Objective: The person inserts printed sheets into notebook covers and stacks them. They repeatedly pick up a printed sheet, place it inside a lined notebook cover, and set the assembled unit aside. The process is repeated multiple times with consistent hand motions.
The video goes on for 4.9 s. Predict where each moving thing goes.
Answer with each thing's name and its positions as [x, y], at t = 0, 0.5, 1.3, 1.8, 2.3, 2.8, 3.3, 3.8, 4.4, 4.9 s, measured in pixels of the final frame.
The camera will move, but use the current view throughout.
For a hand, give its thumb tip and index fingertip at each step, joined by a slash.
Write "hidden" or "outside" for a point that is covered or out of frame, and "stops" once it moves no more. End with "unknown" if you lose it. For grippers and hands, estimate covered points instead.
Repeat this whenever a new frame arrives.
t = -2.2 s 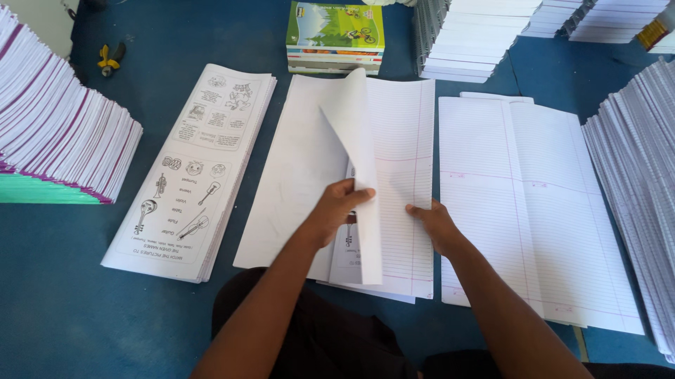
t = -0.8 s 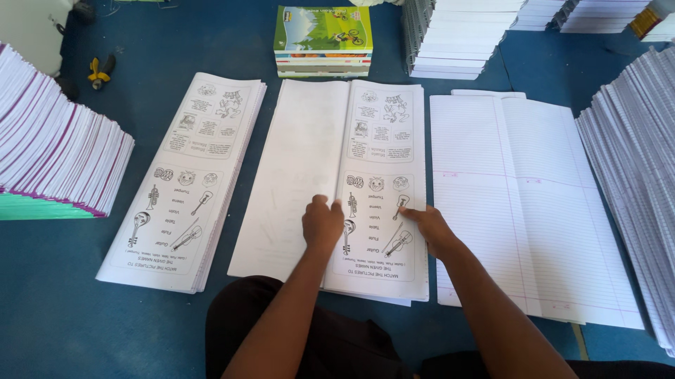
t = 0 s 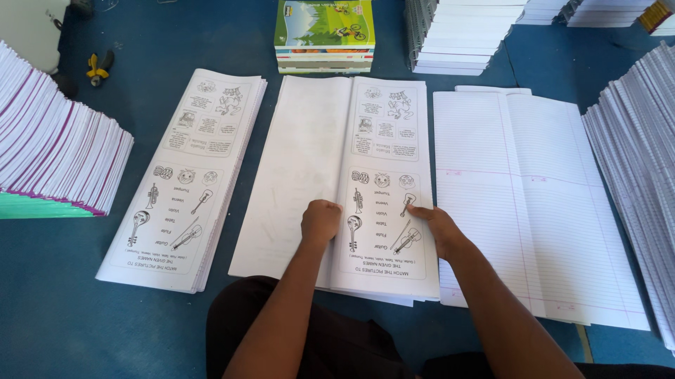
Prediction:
printed sheet with instrument pictures: [387, 181] [387, 181] [389, 181] [391, 179] [392, 182] [393, 184] [396, 171] [401, 98] [396, 90] [393, 102]
left hand: [339, 206]/[337, 211] [351, 210]/[353, 212] [355, 207]/[359, 208] [355, 207]/[360, 210] [359, 218]/[359, 217] [378, 241]/[349, 221] [350, 194]/[357, 198] [355, 111]/[361, 113] [346, 117]/[351, 118] [347, 138]/[353, 138]
right hand: [409, 207]/[405, 211] [414, 200]/[408, 208] [422, 196]/[425, 214] [443, 173]/[419, 198] [412, 201]/[417, 201] [414, 204]/[413, 199] [423, 195]/[423, 184] [431, 145]/[428, 129] [445, 99]/[448, 78] [430, 126]/[429, 113]

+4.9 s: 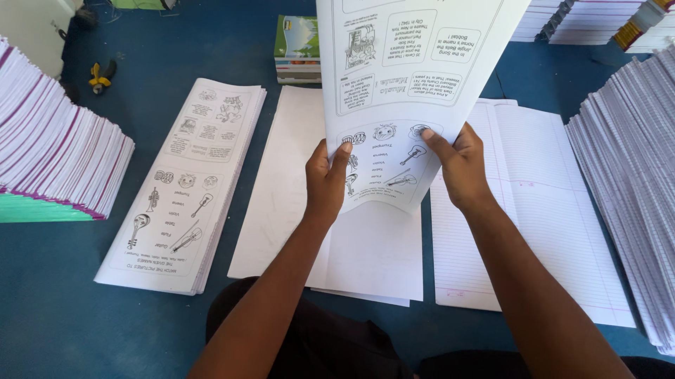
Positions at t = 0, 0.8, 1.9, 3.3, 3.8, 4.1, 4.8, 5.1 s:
printed sheet with instrument pictures: [392, 111] [397, 109] [247, 105] [195, 175] stops
left hand: [349, 144]/[354, 144] [355, 154]/[358, 153] [194, 122]/[194, 115] [155, 191]/[134, 179] [156, 190]/[140, 179] [159, 192]/[132, 180] [248, 164]/[244, 151] [326, 178]/[322, 168]
right hand: [427, 133]/[427, 122] [429, 134]/[432, 114] [276, 140]/[278, 140] [206, 188]/[221, 180] [208, 190]/[230, 172] [207, 189]/[236, 171] [289, 169]/[305, 155] [362, 185]/[375, 168]

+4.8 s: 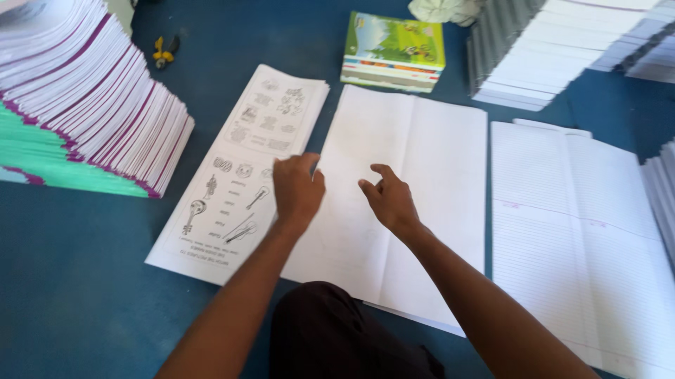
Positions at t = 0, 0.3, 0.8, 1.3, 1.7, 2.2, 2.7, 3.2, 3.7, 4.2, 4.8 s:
large creased lined sheet: [582, 237] [582, 237] [582, 237] [582, 237] [582, 237] [573, 242] [573, 242] [565, 240] [555, 241] [552, 240] [548, 238]
left hand: [318, 171]/[316, 157] [395, 196]/[392, 185] [481, 254]/[474, 241] [507, 278]/[490, 260] [520, 284]/[491, 267] [528, 278]/[500, 269] [529, 283]/[517, 269] [529, 281]/[520, 256] [536, 262]/[516, 246] [522, 251]/[512, 230] [511, 254]/[502, 230]
right hand: [362, 182]/[376, 169] [435, 209]/[448, 192] [511, 272]/[532, 249] [507, 327]/[529, 277] [520, 339]/[526, 278] [534, 307]/[541, 275] [578, 293]/[589, 267] outside outside outside outside

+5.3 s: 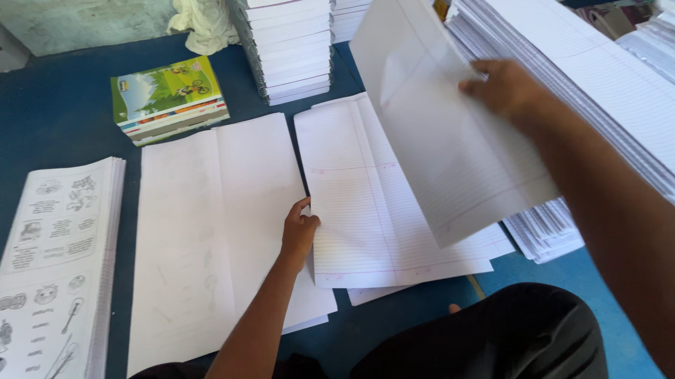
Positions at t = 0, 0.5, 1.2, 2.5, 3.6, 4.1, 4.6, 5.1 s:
large creased lined sheet: [380, 187] [377, 189] [376, 188] [380, 186] [413, 180] [416, 181] [418, 183] [414, 186]
folded bundle of lined pages: [448, 121] [428, 173] [433, 177] [440, 181] [474, 181] hidden hidden hidden
left hand: [318, 222]/[313, 201] [315, 219]/[310, 198] [323, 215]/[315, 197] [330, 210]/[322, 191] [452, 203]/[417, 175] [378, 214]/[374, 210] [380, 227]/[373, 225] [380, 225]/[374, 224]
right hand: [461, 84]/[471, 66] [442, 154]/[443, 147] [441, 164]/[440, 159] [447, 169]/[449, 165] [464, 151]/[449, 178] [437, 178]/[454, 182] [439, 191]/[447, 186] [436, 191]/[440, 190]

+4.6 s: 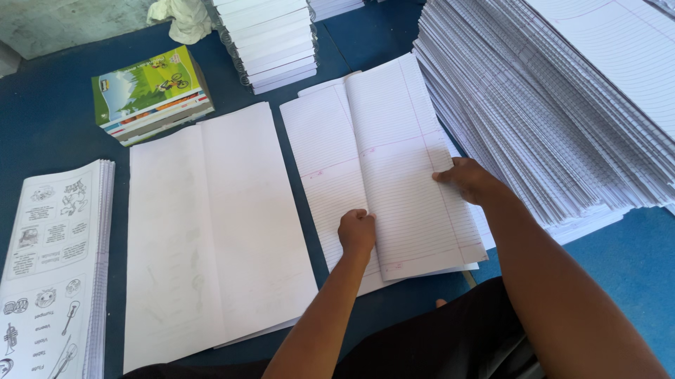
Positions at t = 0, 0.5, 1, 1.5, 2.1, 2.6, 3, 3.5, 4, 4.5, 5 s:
large creased lined sheet: [410, 168] [407, 172] [400, 174] [401, 174] [398, 168] [355, 170] [300, 186] [261, 201] [260, 210] stops
left hand: [373, 216]/[366, 215] [372, 215]/[367, 213] [374, 219]/[369, 212] [373, 218]/[368, 212] [355, 216]/[347, 208] [227, 232]/[230, 224] [174, 272]/[153, 261] [199, 289]/[144, 269] [204, 292]/[145, 270] [204, 290]/[152, 273] [165, 290]/[124, 297]
right hand: [434, 175]/[444, 170] [430, 175]/[437, 174] [427, 180]/[441, 172] [423, 171]/[434, 180] [419, 171]/[426, 162] [379, 178]/[386, 167] [319, 195]/[325, 185] [284, 213]/[291, 205] [284, 223]/[292, 216] stops

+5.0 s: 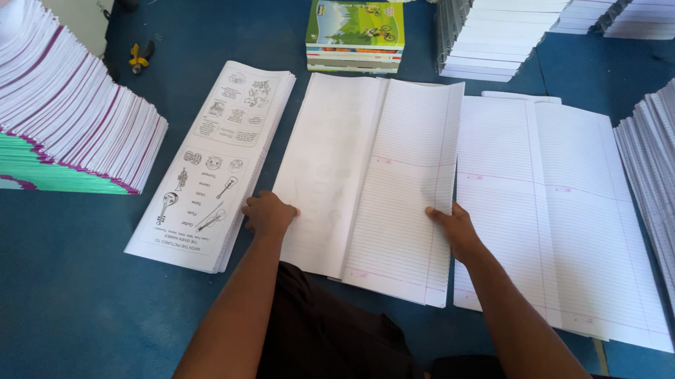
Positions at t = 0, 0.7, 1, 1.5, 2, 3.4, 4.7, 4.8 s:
large creased lined sheet: [409, 186] [409, 185] [410, 185] [409, 185] [409, 183] [438, 194] hidden hidden
printed sheet with instrument pictures: [363, 173] [361, 172] [362, 172] [361, 171] [352, 171] [404, 174] [408, 179] [410, 181]
left hand: [296, 211]/[263, 199] [282, 207]/[271, 202] [280, 203]/[269, 197] [278, 197]/[272, 195] [298, 173]/[295, 181] [413, 206]/[405, 221] [374, 206]/[372, 205] [381, 207]/[380, 208]
right hand: [429, 209]/[432, 204] [427, 208]/[430, 203] [427, 208]/[432, 203] [428, 207]/[431, 202] [428, 203]/[433, 200] [444, 185]/[437, 196] [428, 203]/[428, 202] [429, 203]/[430, 202]

